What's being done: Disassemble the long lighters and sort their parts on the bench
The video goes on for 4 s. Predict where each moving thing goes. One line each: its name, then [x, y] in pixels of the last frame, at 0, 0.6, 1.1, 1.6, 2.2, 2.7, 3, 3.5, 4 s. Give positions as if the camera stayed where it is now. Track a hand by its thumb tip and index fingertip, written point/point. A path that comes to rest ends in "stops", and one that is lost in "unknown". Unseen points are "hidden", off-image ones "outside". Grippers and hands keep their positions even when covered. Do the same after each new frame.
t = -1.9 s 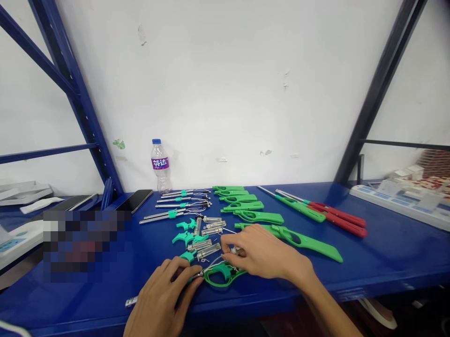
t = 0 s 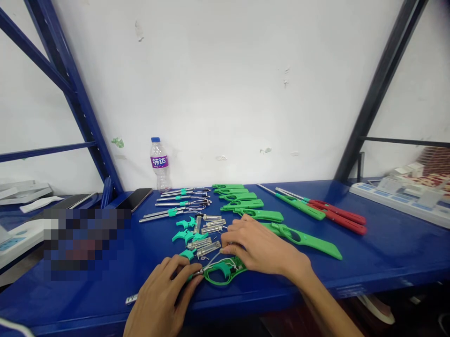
small screwdriver: [217, 253] [216, 253] [226, 228] [230, 229] [233, 231] stops
clear fuel tank: hidden hidden [233, 226] [235, 228] [237, 229] [236, 231] [236, 231] [248, 247] [249, 248]
left hand: [200, 278]/[202, 268] [200, 279]/[202, 268] [200, 277]/[203, 268] [200, 278]/[203, 269] [200, 278]/[203, 268] [200, 277]/[203, 268] [199, 278]/[202, 268] [200, 278]/[203, 268] [190, 277]/[202, 264]
right hand: [223, 248]/[233, 256] [220, 253]/[224, 253] [226, 231]/[227, 227] [222, 232]/[230, 234] [221, 237]/[231, 235] [222, 243]/[230, 235] [221, 240]/[229, 238] [242, 284]/[244, 260] [243, 285]/[246, 261]

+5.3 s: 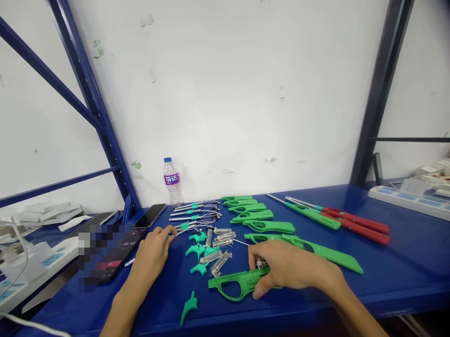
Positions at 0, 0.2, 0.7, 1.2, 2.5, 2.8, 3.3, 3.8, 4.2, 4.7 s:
small screwdriver: [245, 243] [244, 244] [247, 245] [250, 245] [253, 242] [254, 242] [253, 245] [250, 245] [252, 246] [262, 249]
green lighter casing half: [246, 281] [246, 280] [251, 279] [253, 278] [255, 277] [255, 275] [256, 276] [255, 275] [256, 274] [270, 270]
metal nozzle tube with wires: [151, 248] [151, 248] [169, 231] [176, 224] [188, 218] stops
teal plastic trigger: [189, 306] [189, 306] [189, 306] [189, 306] [189, 306] [189, 306] [189, 306] [196, 270] hidden hidden
clear fuel tank: [261, 263] [261, 263] [265, 261] [267, 261] [269, 261] [268, 260] [271, 261] [270, 261] [274, 265] [282, 267]
left hand: [172, 234]/[176, 236] [173, 236]/[177, 238] [185, 228]/[189, 229] [192, 225]/[191, 222] [197, 214]/[195, 205] [200, 211]/[197, 203] [189, 210]/[192, 208] [200, 265]/[198, 269] [226, 281]/[234, 253] [222, 255]/[229, 239]
right hand: [253, 299]/[258, 274] [253, 298]/[258, 273] [260, 297]/[262, 273] [262, 295]/[264, 272] [264, 293]/[265, 271] [263, 293]/[265, 271] [265, 295]/[266, 270] [266, 287]/[266, 267] [267, 287]/[265, 268] [275, 282]/[277, 268]

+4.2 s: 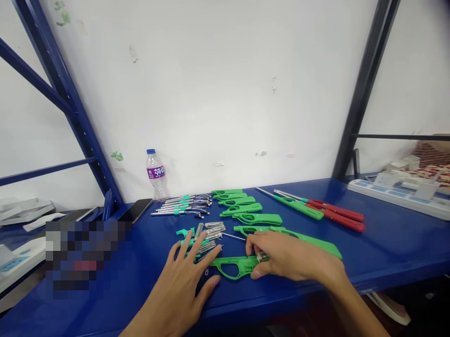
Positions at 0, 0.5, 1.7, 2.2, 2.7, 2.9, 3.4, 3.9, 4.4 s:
small screwdriver: [240, 239] [250, 241] stops
green lighter casing half: [244, 266] [257, 261] [243, 263] [244, 267] [244, 267] [244, 267] [244, 267] [244, 267] [250, 283]
green lighter casing cover: [304, 238] [304, 238] [304, 238] [304, 238] [304, 238] [304, 238] [288, 234] [278, 257] [240, 255]
clear fuel tank: [261, 256] [269, 257] [269, 224] [243, 246] [193, 228] [198, 232] [202, 250] [167, 236] [171, 241]
left hand: [214, 274]/[222, 246] [210, 248]/[218, 232] [254, 295]/[260, 285] [233, 248]/[237, 251] [189, 224]/[187, 231] [196, 225]/[193, 233] [211, 235]/[212, 237] [174, 233]/[175, 221] [173, 241]/[176, 231]
right hand: [254, 277]/[252, 259] [261, 271]/[264, 258] [264, 228]/[259, 226] [232, 254]/[219, 228] [258, 210]/[255, 209] [267, 222]/[263, 216] [299, 247]/[287, 228] [248, 242]/[262, 244] [224, 249]/[240, 250]

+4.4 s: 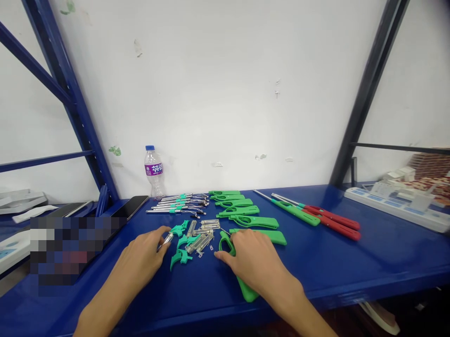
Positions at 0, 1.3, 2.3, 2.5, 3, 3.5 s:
green lighter casing half: [245, 288] [227, 251] [228, 249] [228, 249] [233, 247] [278, 258]
green lighter casing cover: [236, 259] [228, 247] [228, 246] [228, 246] [234, 243] [279, 254]
right hand: [220, 251]/[235, 254] [225, 259]/[231, 249] [231, 256]/[234, 250] [233, 256]/[235, 251] [235, 251]/[239, 247] [281, 266]/[272, 251]

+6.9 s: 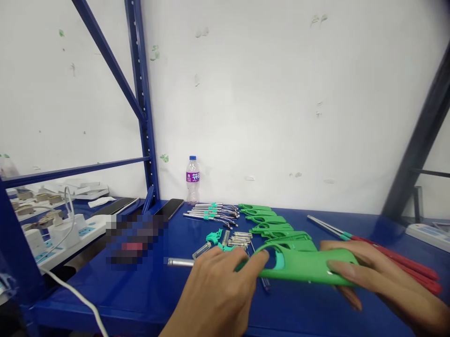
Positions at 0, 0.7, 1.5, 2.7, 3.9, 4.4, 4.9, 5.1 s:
small screwdriver: [264, 282] [264, 282] [265, 272] [314, 250] [296, 247] stops
green long lighter: [288, 264] [290, 251] [253, 236] [245, 275] stops
left hand: [247, 268]/[269, 254] [253, 260]/[256, 272] [227, 238]/[234, 233] [236, 266]/[226, 292] [223, 284]/[223, 286] stops
right hand: [320, 256]/[333, 286] [323, 227]/[337, 263] [261, 270]/[261, 271] [301, 231]/[305, 248] [288, 228]/[280, 242] [289, 228]/[283, 234] [293, 226]/[282, 226] [289, 231]/[284, 231]

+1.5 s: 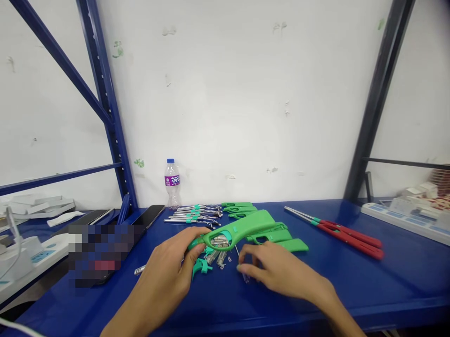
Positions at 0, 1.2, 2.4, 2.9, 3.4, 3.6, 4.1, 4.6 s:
small screwdriver: [243, 268] [280, 240] [266, 240] stops
green long lighter: [229, 235] [223, 275] stops
left hand: [203, 241]/[211, 235] [215, 267]/[208, 296] [204, 288]/[205, 290] [203, 291]/[204, 291] [204, 292]/[203, 292] [205, 290]/[205, 292] [215, 272]/[216, 281] [213, 269]/[215, 278]
right hand: [240, 267]/[241, 268] [271, 223]/[276, 239] [260, 222]/[255, 237] [261, 222]/[258, 228] [265, 219]/[256, 221] [262, 225]/[258, 226] [261, 226]/[257, 227] [258, 232]/[259, 231]

